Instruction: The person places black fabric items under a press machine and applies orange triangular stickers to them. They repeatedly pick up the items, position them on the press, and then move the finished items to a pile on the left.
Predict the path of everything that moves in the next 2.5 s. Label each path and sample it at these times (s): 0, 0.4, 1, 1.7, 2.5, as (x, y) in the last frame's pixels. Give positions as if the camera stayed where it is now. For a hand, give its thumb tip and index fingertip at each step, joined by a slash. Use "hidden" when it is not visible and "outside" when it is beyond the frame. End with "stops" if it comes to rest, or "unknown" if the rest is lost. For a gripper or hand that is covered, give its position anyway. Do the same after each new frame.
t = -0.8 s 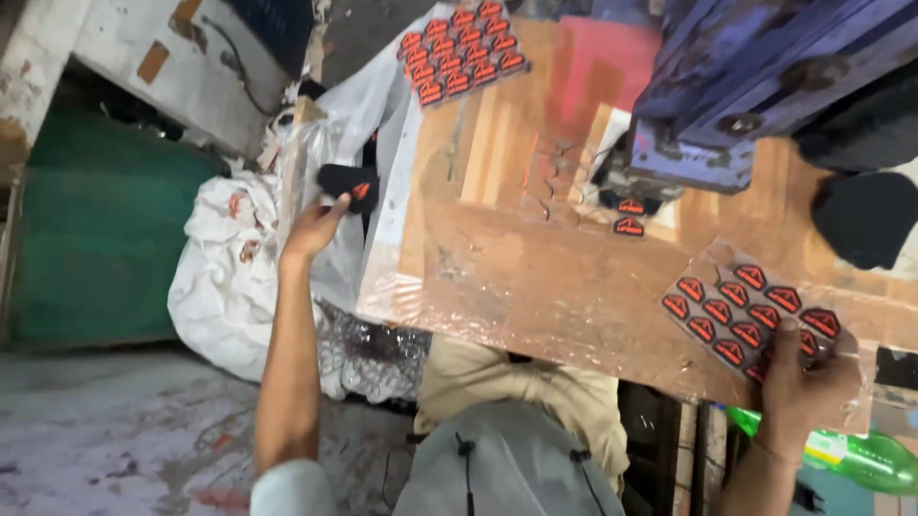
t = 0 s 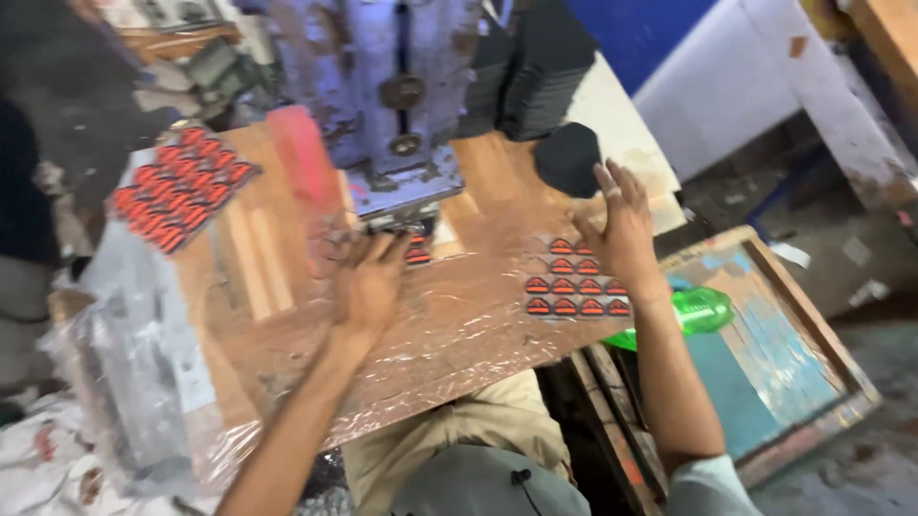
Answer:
clear sheet with many orange stickers: (581, 280) (581, 280) (581, 280) (568, 277) (450, 217)
mostly used clear sticker sheet: (393, 248) (297, 308) (228, 348) stops
black fabric piece: (402, 229) (326, 271) (242, 303) stops
plain black fabric piece: (568, 158) (568, 157) (403, 233) stops
left hand: (396, 258)/(409, 231) (325, 339)/(336, 302) (398, 279)/(375, 230) (399, 286)/(375, 241) (401, 284)/(384, 246)
right hand: (579, 210)/(604, 165) (587, 169)/(591, 162) (420, 287)/(424, 227) (543, 295)/(587, 256) (475, 212)/(470, 196)

